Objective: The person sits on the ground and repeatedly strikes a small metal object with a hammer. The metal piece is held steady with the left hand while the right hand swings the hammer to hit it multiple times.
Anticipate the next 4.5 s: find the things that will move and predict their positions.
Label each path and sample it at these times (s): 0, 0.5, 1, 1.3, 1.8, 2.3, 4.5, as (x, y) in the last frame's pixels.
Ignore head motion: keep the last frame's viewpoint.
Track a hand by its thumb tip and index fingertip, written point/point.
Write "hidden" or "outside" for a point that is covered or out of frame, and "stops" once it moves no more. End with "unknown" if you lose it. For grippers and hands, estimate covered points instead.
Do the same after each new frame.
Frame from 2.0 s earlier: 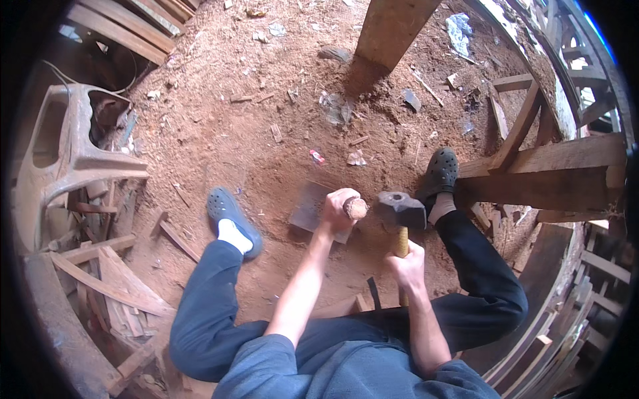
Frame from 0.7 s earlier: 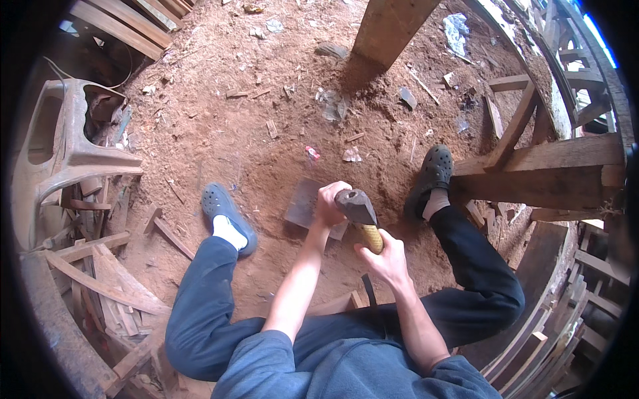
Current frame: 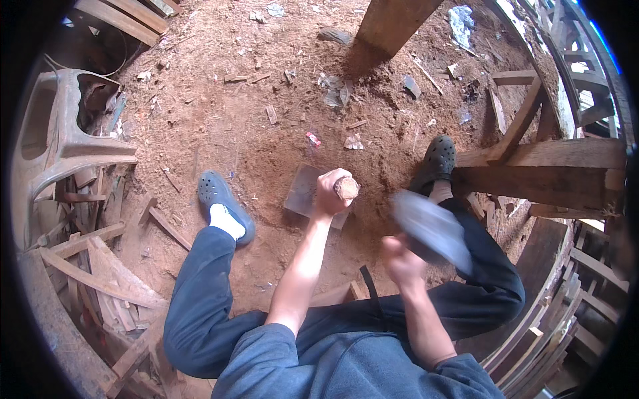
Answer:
sledgehammer with yellow handle: (424, 241) (366, 218) (373, 221) (392, 214) (401, 209) (394, 202) (413, 194)
wooden-handled chisel: (341, 190) (336, 193) (341, 196) (340, 199) (284, 185) (307, 176) (350, 187)
dark rectangular wooden block: (316, 197) (316, 197) (316, 197) (316, 197) (321, 202) (313, 180) (313, 180)
left hand: (355, 184)/(349, 180) (358, 192)/(351, 186) (357, 193)/(352, 188) (355, 193)/(349, 188) (306, 181)/(295, 175) (326, 175)/(319, 169) (360, 180)/(355, 176)
right hand: (389, 226)/(394, 224) (370, 236)/(379, 233) (372, 234)/(375, 231) (385, 241)/(387, 237) (388, 237)/(391, 238) (376, 226)/(378, 228) (395, 222)/(397, 227)

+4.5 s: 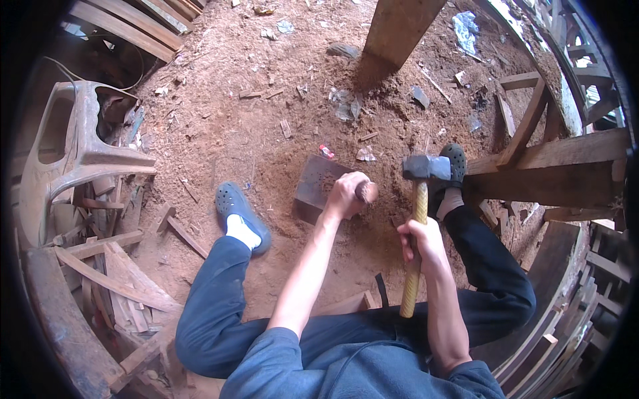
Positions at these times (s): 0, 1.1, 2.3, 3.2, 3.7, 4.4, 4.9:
sledgehammer with yellow handle: (421, 198) (380, 204) (469, 199) (419, 197) (388, 201) (412, 200) (413, 199)
wooden-handled chisel: (360, 193) (351, 184) (356, 183) (352, 183) (354, 183) stops
left hand: (370, 187)/(366, 182) (362, 181)/(360, 176) (366, 180)/(360, 176) (363, 173)/(357, 171) (365, 181)/(357, 179) (366, 175)/(361, 172) (367, 175)/(362, 173)
right hand: (404, 225)/(406, 230) (369, 230)/(378, 225) (434, 222)/(440, 221) (403, 219)/(407, 212) (379, 228)/(383, 222) (397, 229)/(398, 226) (397, 228)/(399, 225)

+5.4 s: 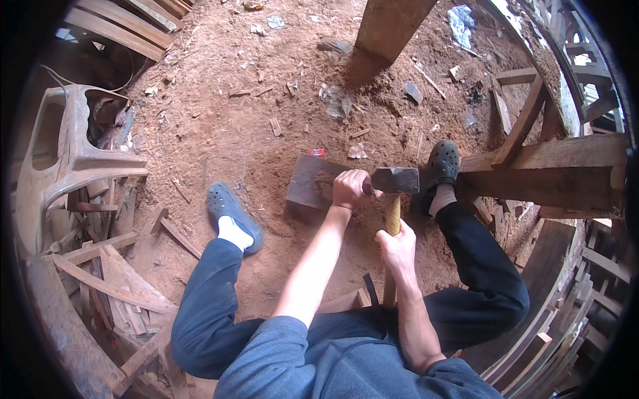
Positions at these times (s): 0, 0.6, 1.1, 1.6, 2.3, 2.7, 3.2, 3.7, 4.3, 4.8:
sledgehammer with yellow handle: (393, 203) (403, 202) (406, 202) (404, 205) (380, 207) (377, 205) (375, 201) (533, 268) (370, 205) (373, 208)
wooden-handled chisel: (366, 187) (299, 169) (360, 188) (310, 181) (347, 188) (349, 192) (345, 191) (345, 185) (340, 188) (340, 190)
left hand: (371, 185)/(365, 180) (321, 168)/(313, 167) (369, 185)/(360, 184) (326, 173)/(319, 171) (357, 185)/(353, 182) (364, 189)/(354, 187) (359, 188)/(352, 184) (357, 180)/(351, 178) (355, 182)/(350, 181) (354, 182)/(346, 183)
right hand: (380, 233)/(382, 230) (388, 231)/(389, 229) (390, 231)/(393, 231) (388, 236)/(391, 234) (371, 238)/(378, 232) (369, 241)/(373, 229) (363, 237)/(367, 234) (455, 244)/(464, 250) (381, 228)/(386, 222) (367, 231)/(369, 222)

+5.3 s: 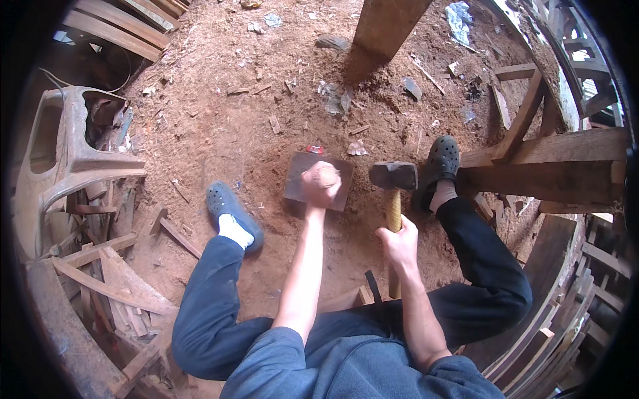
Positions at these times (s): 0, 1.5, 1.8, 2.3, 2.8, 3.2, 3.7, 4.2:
sledgehammer with yellow handle: (393, 199) (401, 191) (406, 189) (410, 186) (410, 189) (413, 192) (405, 189) (393, 194)
wooden-handled chisel: (323, 179) (307, 163) (356, 174) (378, 181) (282, 163) (324, 155) (358, 177) (338, 176)
left hand: (347, 176)/(341, 175) (326, 166)/(320, 161) (362, 170)/(359, 168) (376, 178)/(374, 176) (306, 160)/(294, 152) (340, 162)/(335, 158) (368, 174)/(365, 169) (357, 173)/(347, 169)
right hand: (381, 230)/(383, 226) (382, 224)/(389, 224) (386, 220)/(392, 222) (388, 219)/(395, 220) (389, 220)/(394, 222) (392, 222)/(397, 225) (384, 222)/(391, 223) (377, 230)/(383, 228)

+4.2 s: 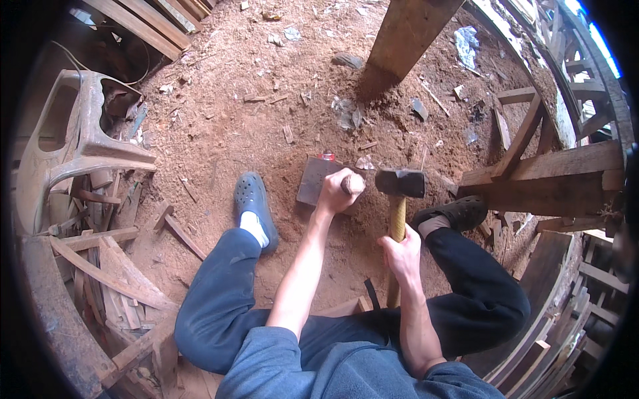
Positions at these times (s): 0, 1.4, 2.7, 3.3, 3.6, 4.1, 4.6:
sledgehammer with yellow handle: (398, 204) (369, 202) (389, 200) (473, 203) (372, 212) (414, 208) (407, 211)
wooden-handled chisel: (347, 186) (346, 185) (345, 189) (352, 192) (346, 192) (353, 200) (295, 184)
left hand: (365, 185)/(356, 180) (360, 186)/(356, 179) (356, 184)/(351, 182) (361, 187)/(356, 184) (363, 191)/(360, 185) (362, 195)/(357, 193) (315, 185)/(306, 179)
right hand: (382, 238)/(388, 236) (362, 229)/(368, 222) (386, 229)/(388, 219) (434, 222)/(438, 222) (374, 238)/(382, 229) (396, 239)/(399, 233) (392, 241)/(396, 236)

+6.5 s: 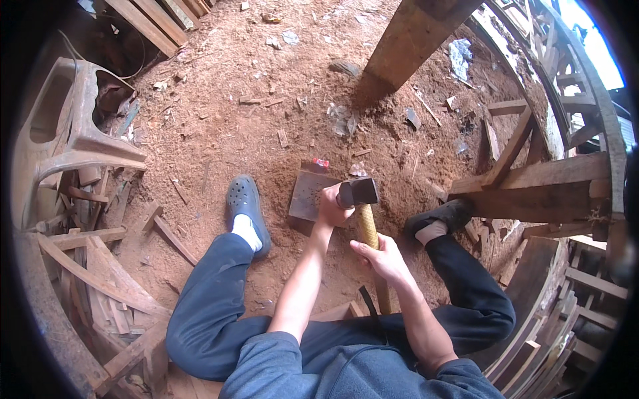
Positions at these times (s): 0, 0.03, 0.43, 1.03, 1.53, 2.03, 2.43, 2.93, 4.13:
sledgehammer with yellow handle: (364, 213) (363, 214) (370, 212) (381, 214) (501, 232) (473, 219) (454, 211) (379, 218) (411, 217)
wooden-handled chisel: (340, 199) (340, 200) (345, 200) (355, 199) (356, 201) (356, 197) (356, 197) (356, 200) (365, 213)
left hand: (355, 201)/(355, 189) (355, 202)/(356, 189) (360, 199)/(358, 189) (368, 198)/(362, 194) (366, 197)/(362, 193) (367, 195)/(362, 194) (367, 195)/(362, 194) (367, 198)/(364, 195) (371, 209)/(370, 203)
right hand: (352, 245)/(358, 247) (352, 245)/(358, 246) (356, 241)/(364, 247) (369, 244)/(373, 247) (438, 248)/(448, 253) (418, 237)/(425, 244) (412, 239)/(417, 244) (374, 248)/(377, 247) (391, 248)/(397, 250)

